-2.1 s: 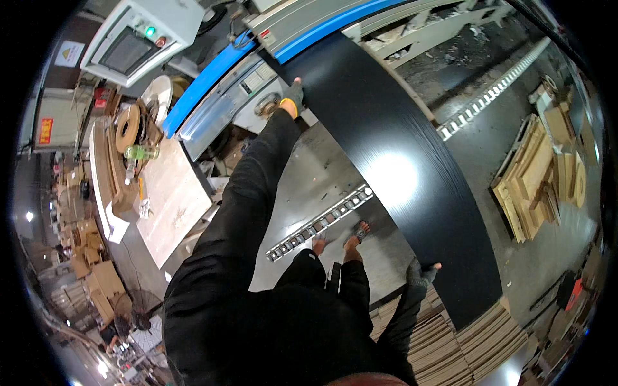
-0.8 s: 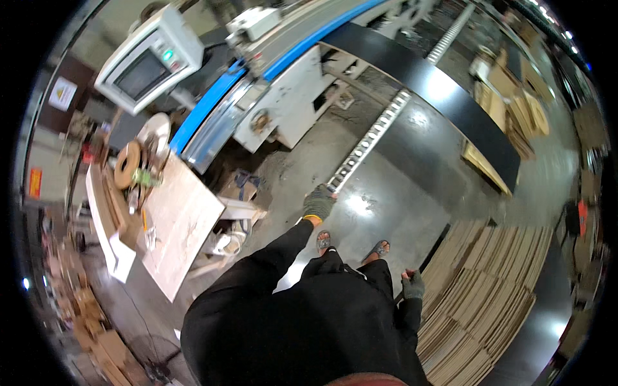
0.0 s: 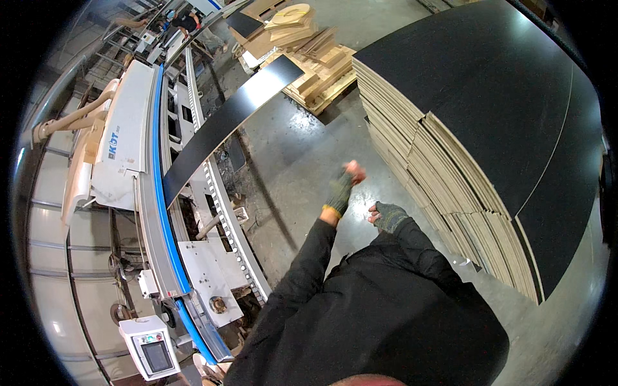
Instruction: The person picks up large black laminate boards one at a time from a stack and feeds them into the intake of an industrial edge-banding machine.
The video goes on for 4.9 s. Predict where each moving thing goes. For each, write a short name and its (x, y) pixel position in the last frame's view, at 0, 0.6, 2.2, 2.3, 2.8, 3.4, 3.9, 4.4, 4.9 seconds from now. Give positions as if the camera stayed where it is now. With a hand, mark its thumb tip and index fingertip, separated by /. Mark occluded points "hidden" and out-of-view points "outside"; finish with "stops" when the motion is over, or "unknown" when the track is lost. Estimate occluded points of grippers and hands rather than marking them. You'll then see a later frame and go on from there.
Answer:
long black laminate board: (439, 58) (436, 57) (447, 61) (447, 62) (428, 51) (359, 75) (256, 140) (262, 225) (230, 313)
left hand: (350, 166)/(355, 168) (414, 96)/(408, 111) (361, 64)/(341, 66) (359, 66)/(340, 67) (383, 107)/(384, 120) (248, 191)/(255, 188) (249, 261)/(261, 240) (249, 280)/(254, 272) (234, 326)/(246, 319)
right hand: (371, 220)/(373, 211) (390, 199)/(391, 194) (388, 161)/(417, 130) (387, 165)/(415, 132) (406, 157)/(404, 145) (410, 128)/(389, 126) (343, 171)/(338, 178) (402, 122)/(400, 135) (309, 248)/(306, 237)

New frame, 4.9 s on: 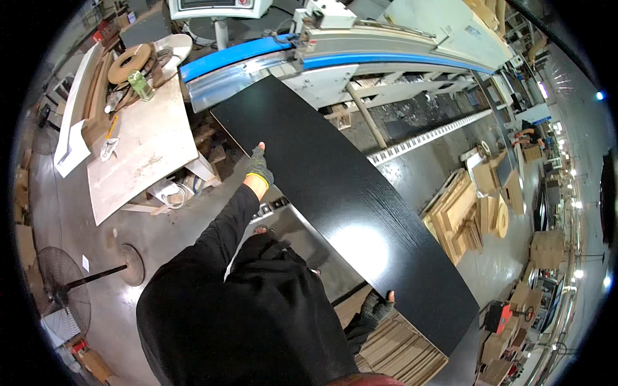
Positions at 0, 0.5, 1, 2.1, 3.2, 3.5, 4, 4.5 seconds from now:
long black laminate board: (350, 210) (320, 167) (312, 151) (348, 123) (444, 165) stops
left hand: (260, 141)/(261, 151) (244, 118)/(243, 124) (243, 110)/(232, 116) (287, 92)/(268, 100) (292, 203)/(283, 192) (298, 201)/(290, 190) (291, 194)/(285, 184) (321, 195)/(312, 178)
right hand: (396, 292)/(394, 279) (345, 272)/(345, 261) (329, 274)/(313, 262) (368, 247)/(356, 243) (350, 217)/(353, 216) (371, 266)/(379, 265) (424, 312)/(432, 327) (439, 330)/(443, 342)

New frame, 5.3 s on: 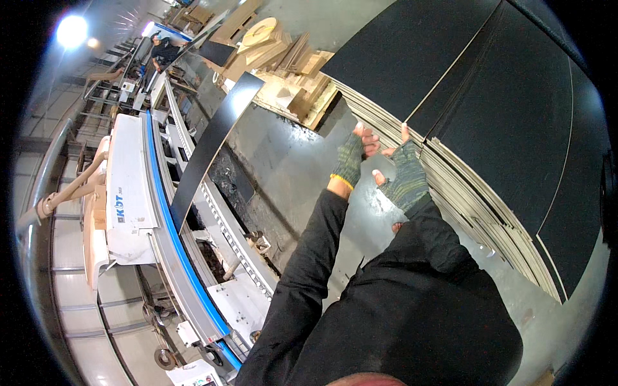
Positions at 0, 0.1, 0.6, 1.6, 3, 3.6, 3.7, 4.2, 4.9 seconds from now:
long black laminate board: (410, 56) (413, 48) (414, 30) (381, 49) (241, 318) outside outside (254, 372) (252, 364)
left hand: (359, 124)/(372, 135) (368, 106)/(380, 121) (343, 79)/(329, 87) (348, 172)/(348, 169) (281, 348)/(283, 337) (277, 362)/(281, 355) (275, 361)/(281, 354) (272, 358)/(278, 354) (266, 356)/(273, 356)
right hand: (381, 173)/(407, 127) (379, 169)/(402, 122) (382, 152)/(400, 119) (398, 200)/(388, 185) (365, 241)/(353, 231) (323, 318)/(321, 314) (314, 328)/(314, 325) (336, 318)/(334, 314) (401, 266)/(398, 262)

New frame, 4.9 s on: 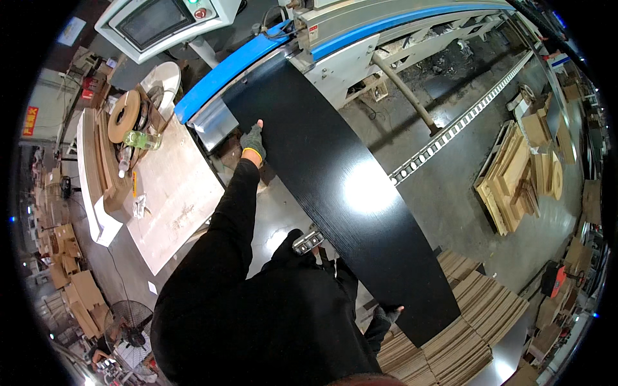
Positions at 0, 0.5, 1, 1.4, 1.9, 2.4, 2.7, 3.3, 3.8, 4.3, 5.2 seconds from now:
long black laminate board: (352, 193) (357, 188) (378, 171) (397, 154) (544, 89) stops
left hand: (261, 120)/(256, 126) (267, 113)/(254, 128) (289, 97)/(279, 111) (316, 78)/(302, 91) (384, 184)/(371, 170) (371, 208)/(362, 194) (372, 209)/(365, 195) (364, 203)/(361, 197) (373, 191)/(358, 178) (478, 274)/(482, 259) (533, 289)/(526, 282)
right hand: (406, 310)/(398, 297) (415, 316)/(403, 309) (438, 296)/(425, 289) (443, 268)/(436, 266) (447, 236)/(442, 234) (437, 234)/(432, 236) (419, 259)/(415, 258) (418, 308)/(416, 306) (471, 335)/(474, 341) (490, 335)/(492, 341) (501, 330)/(502, 334)

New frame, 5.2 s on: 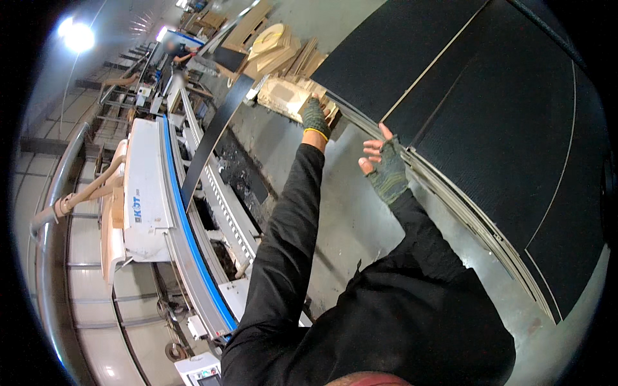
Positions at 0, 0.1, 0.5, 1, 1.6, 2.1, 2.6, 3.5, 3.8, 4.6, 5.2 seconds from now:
long black laminate board: (396, 56) (395, 52) (420, 33) (390, 54) (322, 134) (252, 260) (258, 336) (258, 347) (261, 345) (264, 338) (271, 336)
left hand: (309, 96)/(318, 103) (304, 91)/(313, 98) (321, 84)/(319, 89) (317, 157)/(320, 152) (262, 268)/(268, 261) (263, 365)/(262, 345) (285, 357)/(290, 347) (275, 357)/(282, 351) (272, 356)/(282, 354) (269, 354)/(281, 362) (265, 354)/(275, 359)
right hand: (357, 164)/(380, 128) (351, 168)/(378, 130) (353, 179)/(380, 131) (335, 215)/(335, 205) (401, 177)/(372, 174) (364, 187)/(349, 191) (330, 270)/(325, 259) (332, 316)/(329, 310) (343, 315)/(345, 312) (395, 266)/(397, 266) (404, 274)/(412, 273)

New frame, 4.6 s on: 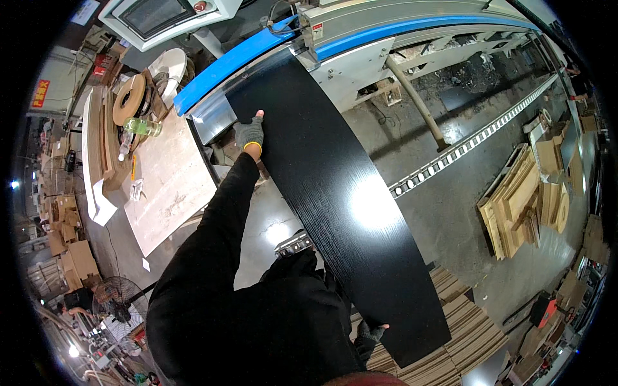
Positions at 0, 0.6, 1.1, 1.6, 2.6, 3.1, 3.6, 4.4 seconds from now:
long black laminate board: (352, 198) (332, 169) (331, 170) (333, 168) (425, 164) (522, 230) stops
left hand: (260, 112)/(239, 125) (263, 109)/(248, 118) (270, 120)/(247, 121) (273, 121)/(257, 127) (348, 79)/(324, 88) (359, 141)/(355, 148) (402, 229)/(392, 225) (348, 217)/(339, 198)
right hand: (391, 326)/(381, 312) (385, 336)/(375, 328) (391, 331)/(381, 322) (388, 331)/(381, 328) (441, 283)/(434, 276) (366, 285)/(365, 288) (397, 280)/(399, 281) (367, 301)/(372, 301)

